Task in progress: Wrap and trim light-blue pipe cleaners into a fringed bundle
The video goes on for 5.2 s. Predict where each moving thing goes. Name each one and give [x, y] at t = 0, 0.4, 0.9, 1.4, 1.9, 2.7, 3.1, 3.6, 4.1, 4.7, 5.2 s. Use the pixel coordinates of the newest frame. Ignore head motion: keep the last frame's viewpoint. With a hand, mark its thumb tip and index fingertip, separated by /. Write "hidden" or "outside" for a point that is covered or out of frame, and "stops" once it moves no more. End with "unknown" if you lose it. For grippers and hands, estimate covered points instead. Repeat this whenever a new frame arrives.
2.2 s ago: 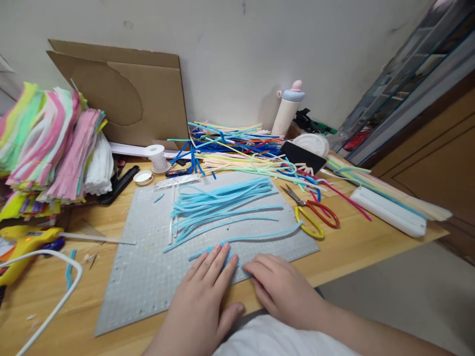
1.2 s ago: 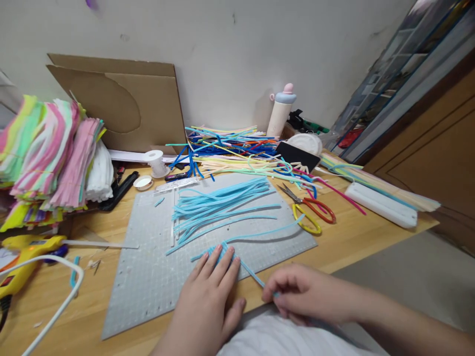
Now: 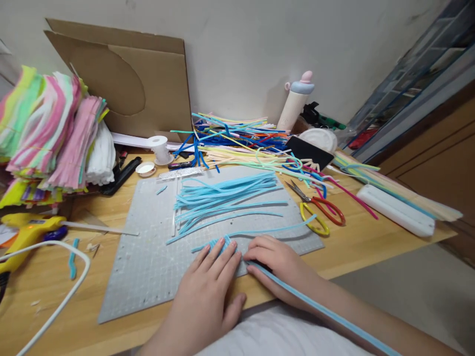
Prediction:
right hand: [251, 267]/[243, 263] [249, 258]/[245, 262] [247, 260]/[245, 263] [244, 257]/[240, 260] [243, 249]/[241, 252] [224, 234]/[228, 232] [225, 230]/[231, 230] [222, 226]/[230, 227] [220, 229]/[224, 227] [262, 248]/[247, 247] [246, 236]/[228, 225]

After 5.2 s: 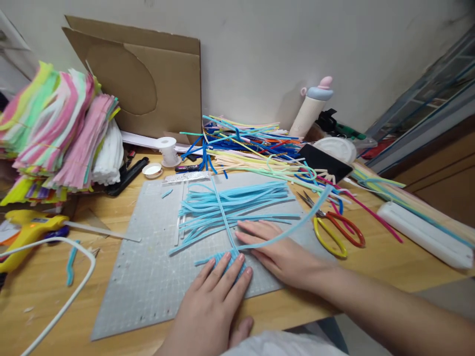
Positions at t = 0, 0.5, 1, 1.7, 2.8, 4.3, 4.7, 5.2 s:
light-blue fringed pipe cleaner bundle: [229, 260] [228, 259] [233, 270] [239, 245] [234, 242] [240, 251] [245, 261] [252, 287]
left hand: [243, 313]/[252, 272] [246, 316]/[251, 272] [235, 286]/[236, 266] [244, 226]/[235, 230] [239, 222]/[231, 230] [245, 237]/[246, 236] [250, 241]/[244, 248] [263, 269]/[255, 268]
right hand: [254, 252]/[236, 238] [242, 249]/[231, 246] [241, 252]/[239, 252] [251, 227]/[249, 234] [250, 239]/[255, 258] [251, 243]/[257, 255] [261, 248]/[258, 259] [263, 255]/[250, 254]

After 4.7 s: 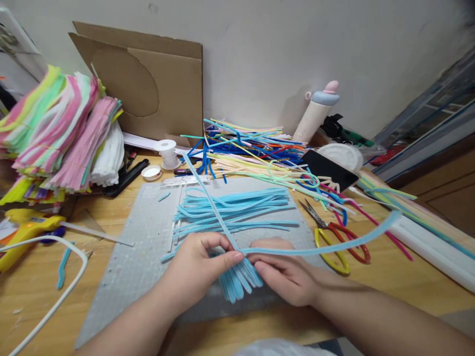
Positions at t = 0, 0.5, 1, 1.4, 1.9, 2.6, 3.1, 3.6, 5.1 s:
light-blue fringed pipe cleaner bundle: [237, 275] [241, 306] [243, 301] [240, 300] [242, 297] [238, 274] [236, 269] [229, 260] [229, 269]
left hand: [243, 254]/[237, 260] [255, 285]/[247, 283] [257, 284]/[247, 278] [254, 285]/[247, 280] [253, 280]/[245, 276] [248, 265]/[242, 265] [244, 256]/[242, 255] [234, 241]/[227, 242] [241, 247]/[239, 247]
right hand: [254, 262]/[251, 273] [255, 271]/[241, 269] [257, 273]/[249, 268] [257, 274]/[248, 272] [257, 273]/[248, 270] [254, 269]/[247, 265] [248, 259]/[247, 259] [251, 250]/[255, 261] [248, 257]/[250, 251]

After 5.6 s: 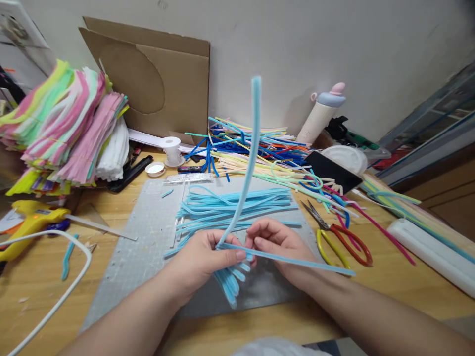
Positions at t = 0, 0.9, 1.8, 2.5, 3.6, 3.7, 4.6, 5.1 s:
light-blue fringed pipe cleaner bundle: [229, 273] [226, 240] [223, 235] [218, 231] [215, 231] [213, 230] [214, 233] [204, 221]
left hand: [250, 255]/[246, 258] [242, 232]/[244, 243] [241, 242]/[239, 248] [238, 234]/[240, 242] [242, 230]/[239, 258] [239, 229]/[236, 255] [237, 231]/[234, 243] [228, 224]/[223, 230]
right hand: [257, 240]/[251, 238] [249, 242]/[249, 250] [239, 246]/[241, 248] [243, 238]/[242, 244] [234, 240]/[238, 242] [232, 237]/[235, 240] [231, 239]/[236, 244] [236, 239]/[229, 233]

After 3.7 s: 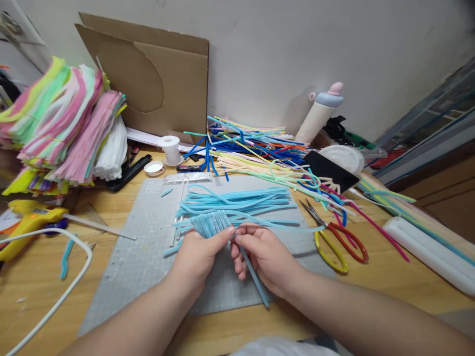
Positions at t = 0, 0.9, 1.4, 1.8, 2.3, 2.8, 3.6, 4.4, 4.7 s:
light-blue fringed pipe cleaner bundle: [212, 228] [213, 232] [203, 220] [208, 224] [207, 224] [210, 227] [213, 229] [212, 225] [211, 225]
left hand: [238, 228]/[235, 253] [236, 230]/[234, 241] [227, 222]/[222, 228] [232, 227]/[225, 238] [231, 227]/[223, 240] [233, 228]/[232, 237] [234, 233]/[233, 241] [233, 227]/[229, 239] [234, 229]/[233, 237]
right hand: [231, 236]/[234, 239] [230, 237]/[235, 242] [235, 238]/[229, 231] [233, 244]/[231, 242] [231, 245]/[228, 242] [228, 245]/[235, 237] [231, 239]/[236, 242] [232, 237]/[235, 242] [233, 236]/[235, 238]

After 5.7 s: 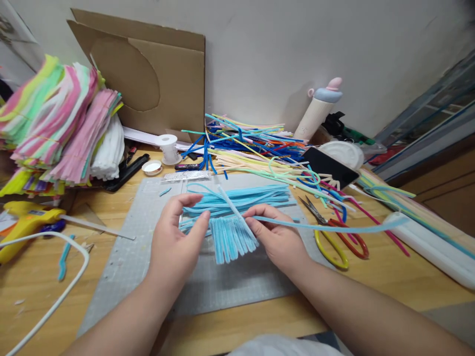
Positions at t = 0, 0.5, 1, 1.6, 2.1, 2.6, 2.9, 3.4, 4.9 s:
light-blue fringed pipe cleaner bundle: [232, 238] [229, 250] [231, 241] [230, 242] [231, 241] [230, 244] [230, 242] [236, 247] [234, 250]
left hand: [210, 213]/[209, 202] [231, 232]/[229, 231] [231, 226]/[224, 226] [228, 222]/[223, 222] [230, 226]/[224, 222] [230, 223]/[226, 224] [229, 222]/[226, 225] [238, 233]/[236, 228] [234, 230]/[234, 232]
right hand: [245, 219]/[244, 221] [239, 228]/[234, 225] [240, 222]/[234, 226] [242, 219]/[232, 224] [241, 222]/[233, 221] [242, 223]/[244, 227] [241, 224]/[245, 227] [241, 225]/[241, 228] [238, 230]/[236, 233]

